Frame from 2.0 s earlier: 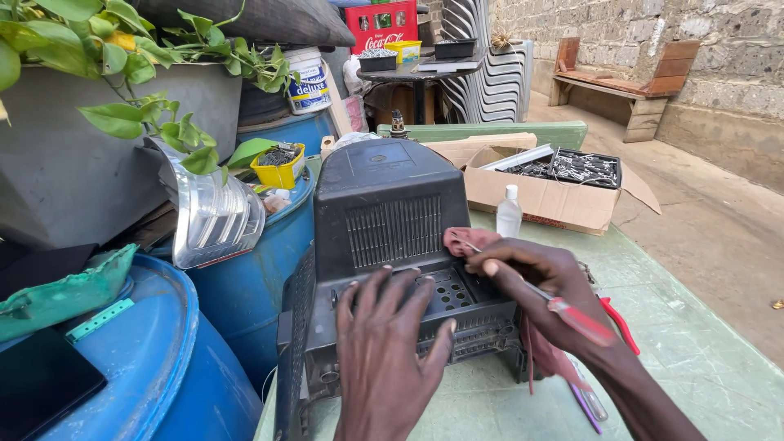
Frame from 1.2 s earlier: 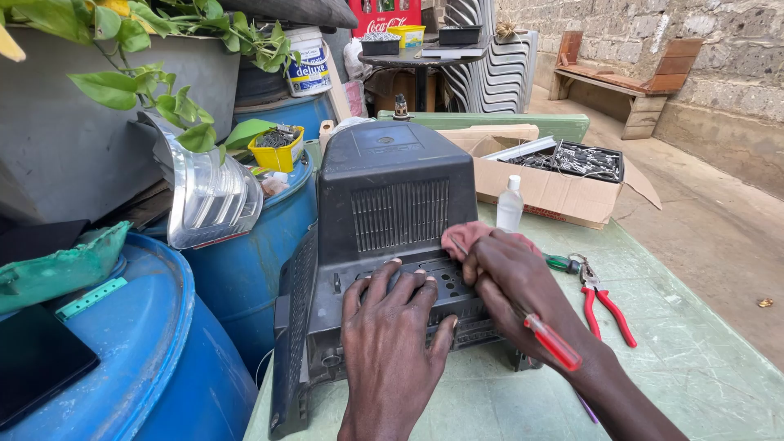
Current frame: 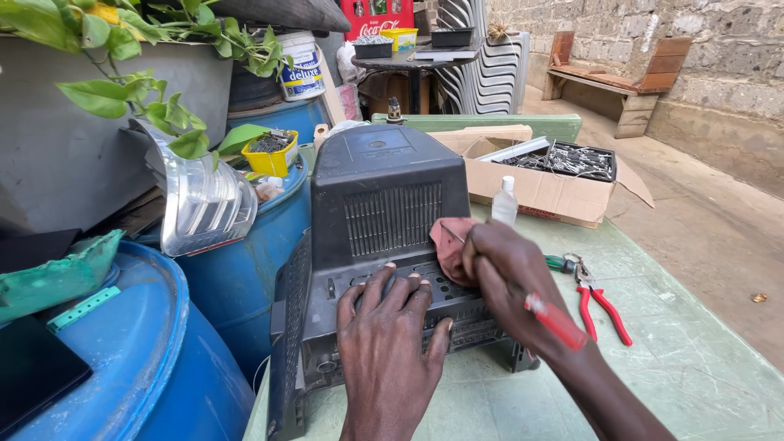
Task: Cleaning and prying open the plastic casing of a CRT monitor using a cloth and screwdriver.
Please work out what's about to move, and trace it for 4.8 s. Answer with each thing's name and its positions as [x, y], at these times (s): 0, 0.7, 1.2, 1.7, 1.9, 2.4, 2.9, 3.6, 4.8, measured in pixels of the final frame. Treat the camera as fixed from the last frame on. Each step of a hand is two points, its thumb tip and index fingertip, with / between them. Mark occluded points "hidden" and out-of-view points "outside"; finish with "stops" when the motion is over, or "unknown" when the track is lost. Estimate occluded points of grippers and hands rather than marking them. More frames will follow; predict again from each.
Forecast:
red-handled screwdriver: [527, 298] [535, 271] [543, 290] [568, 281] [567, 296] [519, 305] [520, 308] [526, 268] [519, 295]
pink cleaning cloth: [452, 245] [452, 250] [455, 244] [473, 260] [469, 248] [452, 231] [453, 231] [450, 220] [448, 224]
left hand: [445, 327]/[422, 285] [446, 328]/[424, 286] [448, 328]/[425, 287] [449, 302]/[421, 280] [449, 245]/[428, 235] [433, 230]/[430, 217] [442, 241]/[437, 244] stops
right hand: [486, 254]/[480, 266] [487, 242]/[479, 262] [494, 247]/[485, 263] [515, 247]/[508, 260] [525, 266]/[516, 277] [475, 265]/[473, 267] [476, 272]/[475, 272] [482, 239]/[480, 246] [480, 250]/[476, 263]

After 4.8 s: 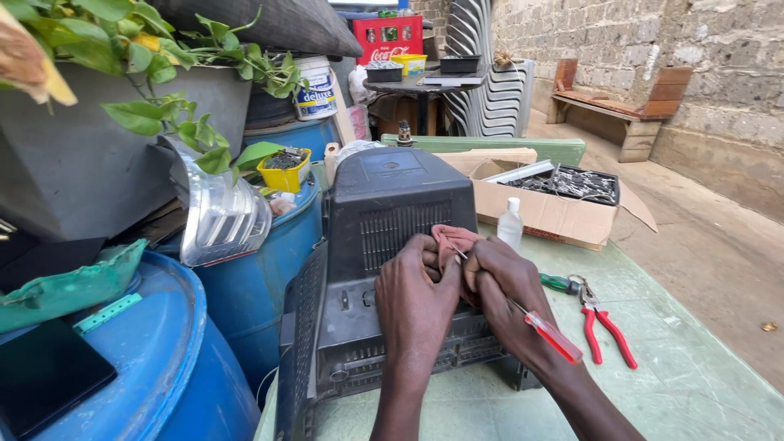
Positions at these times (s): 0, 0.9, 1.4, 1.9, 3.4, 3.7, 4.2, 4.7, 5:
red-handled screwdriver: [523, 312] [521, 322] [559, 313] [525, 311] [518, 320] [519, 323] [514, 330] [515, 321] [512, 320]
pink cleaning cloth: [456, 243] [457, 248] [467, 264] [458, 246] [454, 248] [453, 250] [456, 255] [449, 254] [448, 250]
left hand: [455, 256]/[443, 261] [448, 258]/[437, 257] [442, 253]/[437, 258] [441, 254]/[434, 261] [436, 267]/[434, 259] [437, 269]/[435, 261] [435, 267]/[428, 260] [429, 264]/[423, 262] [433, 267]/[425, 268]
right hand: [486, 268]/[482, 281] [484, 267]/[479, 276] [509, 280]/[504, 291] [485, 275]/[480, 282] [481, 282]/[477, 287] [480, 287]/[474, 290] [472, 279]/[469, 286] stops

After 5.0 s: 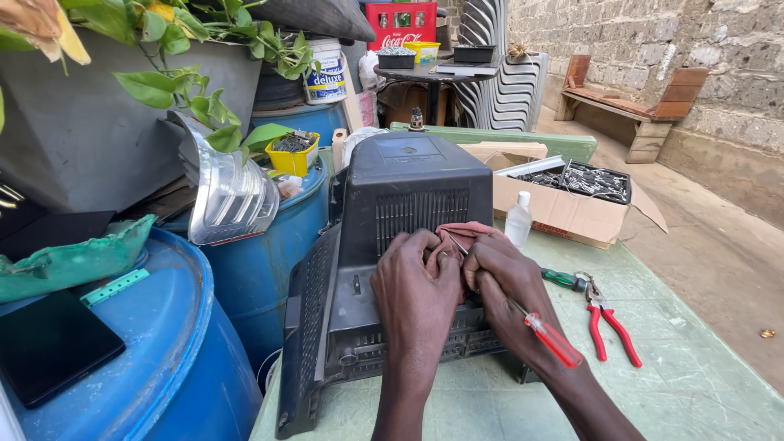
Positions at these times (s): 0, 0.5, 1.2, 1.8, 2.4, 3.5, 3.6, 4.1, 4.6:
red-handled screwdriver: [523, 312] [525, 303] [523, 309] [526, 275] [523, 311] [515, 310] [517, 311] [513, 292] [522, 298]
pink cleaning cloth: [461, 240] [455, 241] [452, 243] [446, 240] [449, 247] [441, 248] [437, 250] [431, 248] [438, 248]
left hand: [445, 256]/[437, 257] [440, 250]/[434, 253] [442, 252]/[433, 260] [440, 254]/[431, 256] [433, 262]/[427, 263] [419, 257]/[412, 268] stops
right hand: [485, 270]/[479, 278] [487, 256]/[477, 267] [486, 274]/[480, 279] [482, 249]/[477, 257] [480, 276]/[472, 277] [479, 264]/[472, 274] [476, 269]/[469, 278] [466, 262]/[463, 271] [485, 269]/[470, 274]

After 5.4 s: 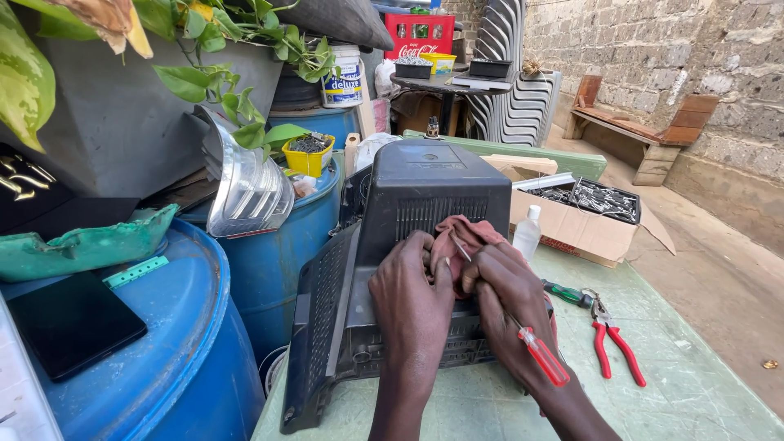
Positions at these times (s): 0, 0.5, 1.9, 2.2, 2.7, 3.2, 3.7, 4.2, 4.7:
red-handled screwdriver: [518, 326] [524, 306] [536, 313] [545, 317] [520, 303] [515, 299] [520, 319] [524, 288] [537, 282]
pink cleaning cloth: [461, 246] [457, 242] [462, 250] [460, 255] [453, 241] [447, 234] [473, 252] [446, 238] [449, 231]
left hand: [439, 257]/[432, 254] [443, 265]/[432, 260] [439, 260]/[430, 247] [431, 252]/[426, 244] [435, 257]/[424, 251] [434, 263]/[421, 250] [433, 257]/[425, 247] [433, 265]/[420, 251] [434, 269]/[415, 243]
right hand: [487, 280]/[480, 284] [484, 266]/[477, 273] [491, 279]/[479, 289] [501, 284]/[486, 297] [480, 268]/[473, 276] [478, 256]/[473, 261] [476, 287]/[468, 291] [479, 257]/[468, 265] [487, 248]/[476, 261]

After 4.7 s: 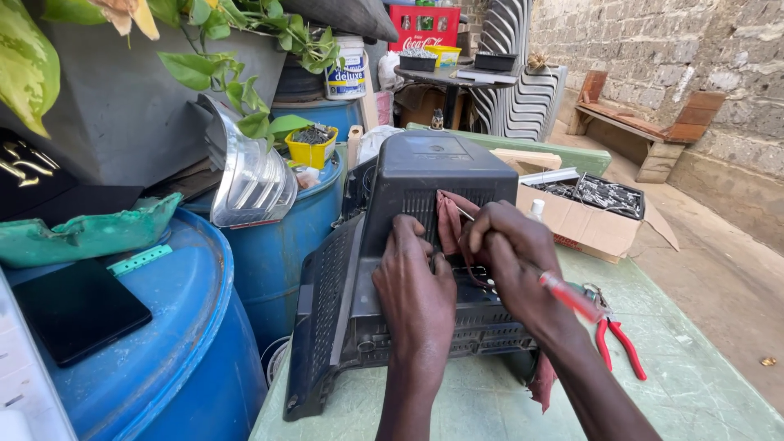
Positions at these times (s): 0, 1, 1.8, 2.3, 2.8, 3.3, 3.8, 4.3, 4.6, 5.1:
red-handled screwdriver: [539, 274] [520, 312] [524, 311] [519, 292] [534, 241] [517, 309] [512, 302] [494, 314] [509, 303] [490, 310]
pink cleaning cloth: [452, 223] [461, 248] [450, 248] [446, 237] [456, 244] [464, 244] [444, 246] stops
left hand: [435, 261]/[417, 234] [438, 244]/[413, 235] [436, 256]/[415, 236] [437, 255]/[420, 243] [431, 255]/[417, 237] [420, 250]/[406, 219] [394, 285]/[399, 265] [387, 289]/[394, 268] stops
right hand: [489, 240]/[479, 253] [477, 277]/[471, 284] [475, 280]/[472, 287] [471, 258]/[467, 265] [483, 227]/[474, 250] [477, 270]/[468, 277] [471, 264]/[458, 269] [457, 269]/[452, 278] [462, 273]/[455, 280] [456, 263]/[448, 274]

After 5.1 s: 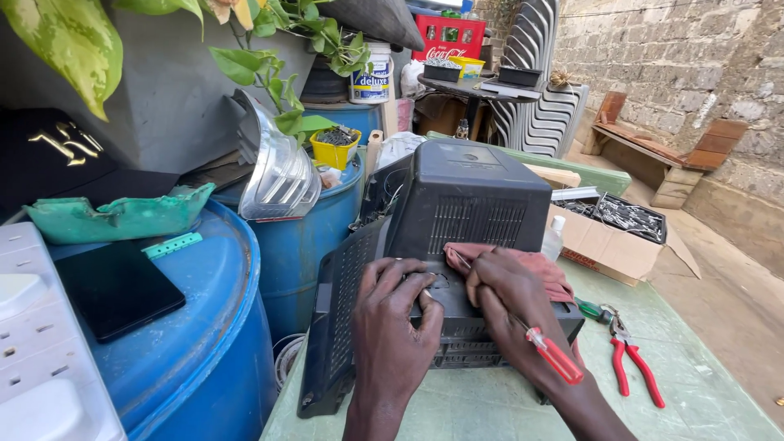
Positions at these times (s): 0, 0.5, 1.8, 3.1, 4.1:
red-handled screwdriver: [528, 330] [556, 300] [532, 317] stops
pink cleaning cloth: [478, 258] [476, 233] [461, 261] [453, 256] [449, 264]
right hand: [494, 279]/[487, 289] [511, 252]/[498, 263] [481, 280]/[479, 290] [477, 273]/[475, 281] [474, 267]/[453, 252]

